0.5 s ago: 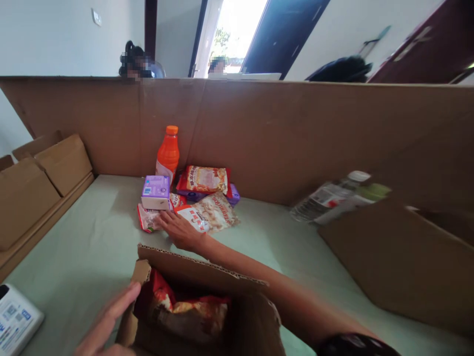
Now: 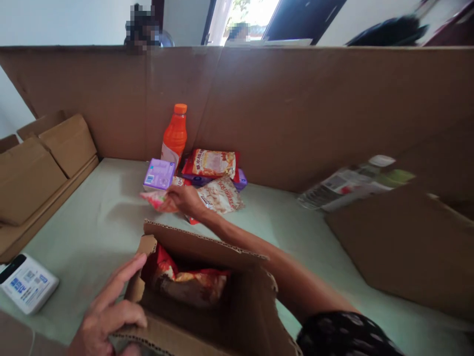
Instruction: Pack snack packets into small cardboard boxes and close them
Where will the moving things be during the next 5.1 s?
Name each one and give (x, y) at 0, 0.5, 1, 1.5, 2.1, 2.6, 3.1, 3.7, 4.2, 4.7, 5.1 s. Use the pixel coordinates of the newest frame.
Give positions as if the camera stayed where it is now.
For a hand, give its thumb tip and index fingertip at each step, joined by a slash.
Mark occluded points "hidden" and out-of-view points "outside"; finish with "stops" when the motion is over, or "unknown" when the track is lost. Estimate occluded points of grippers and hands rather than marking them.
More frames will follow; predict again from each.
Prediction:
small cardboard box: (207, 297) (209, 314) (202, 305) (201, 289) (198, 299) (166, 282) (85, 195) (98, 151) (97, 156) stops
pink snack packet: (159, 201) (166, 235) (181, 305) (196, 309) hidden hidden hidden hidden hidden hidden hidden
small cardboard box: (400, 247) (400, 247) (400, 247) (400, 247) (400, 247) (400, 247) (400, 247) (400, 247) (448, 233) (355, 270) (244, 315)
left hand: (127, 331)/(140, 333) (131, 328)/(145, 331) (134, 325)/(146, 331) (142, 310)/(142, 279) (144, 283)/(144, 244) (129, 304)/(126, 266) (92, 212)/(69, 202) (103, 155)/(85, 155) unknown

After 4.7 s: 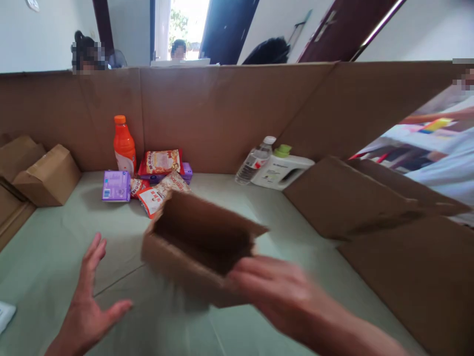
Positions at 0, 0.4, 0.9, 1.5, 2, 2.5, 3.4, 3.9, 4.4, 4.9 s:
small cardboard box: (234, 227) (155, 277) (155, 264) (158, 274) (155, 273) (151, 280) (162, 270) (161, 267) stops
white and orange nut pouch: (161, 192) (161, 192) (164, 198) (199, 224) (220, 171) (142, 263) (166, 264) (166, 264) (166, 264) hidden
left hand: (125, 292)/(105, 246) (116, 324)/(114, 302) (111, 307)/(111, 302) (94, 302)/(105, 291) (93, 299)/(107, 299) (97, 293)/(110, 292) (106, 299)/(120, 297) (112, 293)/(121, 292) (118, 270)/(112, 244) (124, 262)/(135, 255)

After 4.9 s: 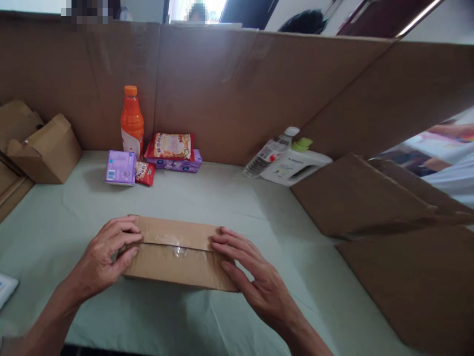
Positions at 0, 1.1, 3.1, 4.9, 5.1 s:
small cardboard box: (180, 253) (17, 215) (3, 199) stops
small cardboard box: (359, 196) hidden (293, 195) (85, 237) (100, 249)
small purple tissue pack: (121, 168) (121, 168) (121, 168) (140, 114) (131, 231)
left hand: (131, 245)/(143, 239) (24, 231)/outside (124, 241)/(120, 223) (91, 298)/(78, 227) (98, 293)/(85, 222)
right hand: (225, 263)/(213, 240) (66, 198)/(48, 178) (316, 191)/(315, 199) (168, 140)/(167, 104) (142, 250)/(129, 218)

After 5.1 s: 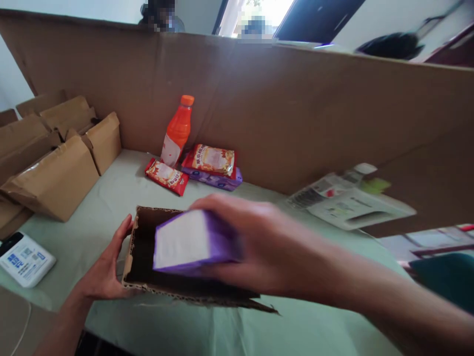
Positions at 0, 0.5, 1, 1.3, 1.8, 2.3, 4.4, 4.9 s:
small cardboard box: (189, 259) (185, 256) (197, 255) (198, 257) (194, 260) (157, 243) (121, 150) (121, 150)
small purple tissue pack: (196, 242) (161, 261) (118, 139) stops
small cardboard box: outside outside outside outside outside hidden (435, 325) (214, 267)
left hand: (140, 292)/(127, 217) (143, 285)/(131, 216) (144, 293)/(137, 235) (143, 255)/(140, 234) (143, 255)/(150, 238) (130, 273)/(120, 243) (181, 273)/(177, 239) (172, 293)/(153, 218)
right hand: (203, 265)/(190, 226) (162, 273)/(150, 246) (277, 338)/(268, 253) (226, 273)/(233, 249) (222, 273)/(221, 242) (191, 246)/(184, 217) (408, 303)/(418, 313) (248, 312)/(234, 294)

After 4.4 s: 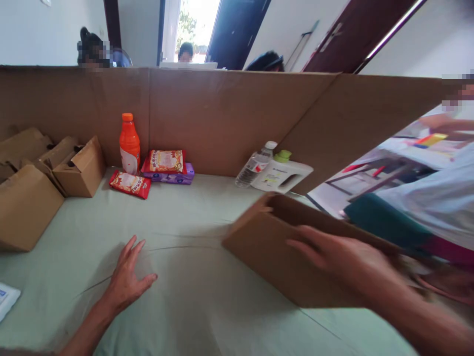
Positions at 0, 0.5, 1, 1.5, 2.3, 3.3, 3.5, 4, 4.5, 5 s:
small cardboard box: (311, 252) (163, 255) (158, 247) (159, 261) (162, 275) (171, 273) (166, 273) (165, 268) (165, 268) (167, 272)
red snack packet: (164, 161) (164, 161) (174, 179) (184, 199) hidden (156, 267) stops
red snack packet: (130, 184) (130, 184) (130, 184) (130, 184) (130, 184) (130, 184) (130, 184) (130, 189) (172, 164) (138, 277)
left hand: (149, 272)/(144, 242) (131, 289)/(110, 226) (117, 279)/(104, 224) (112, 297)/(101, 234) (107, 329)/(97, 247) (110, 314)/(102, 239) (89, 322)/(98, 241) (110, 207)/(113, 198) (81, 230)/(73, 209) (102, 312)/(120, 316)
right hand: (287, 240)/(296, 246) (160, 274)/(155, 265) unknown

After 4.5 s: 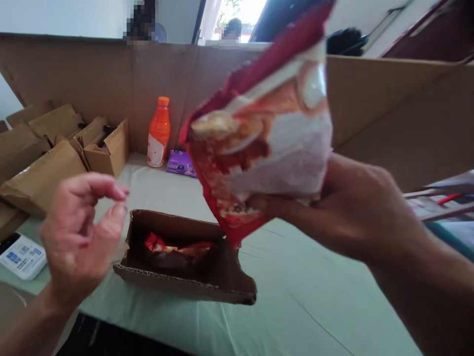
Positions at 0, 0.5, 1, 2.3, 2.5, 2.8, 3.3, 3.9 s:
small cardboard box: (185, 257) (191, 260) (194, 259) (183, 257) (184, 260) (170, 249) (84, 193) (77, 189)
red snack packet: (259, 143) (171, 260) (152, 261) hidden hidden hidden hidden (75, 173)
left hand: (134, 205)/(129, 182) (139, 286)/(156, 293) (139, 280)/(156, 286) (138, 246)/(141, 219) (138, 251)/(143, 237) (129, 261)/(129, 239) (77, 202)/(58, 200) (98, 232)/(75, 223)
right hand: (247, 188)/(258, 186) (202, 265)/(197, 266) (171, 274)/(148, 275) (223, 266)/(219, 237) (232, 311)/(219, 251) (207, 267)/(204, 235) (109, 190)/(113, 181) (102, 232)/(104, 216)

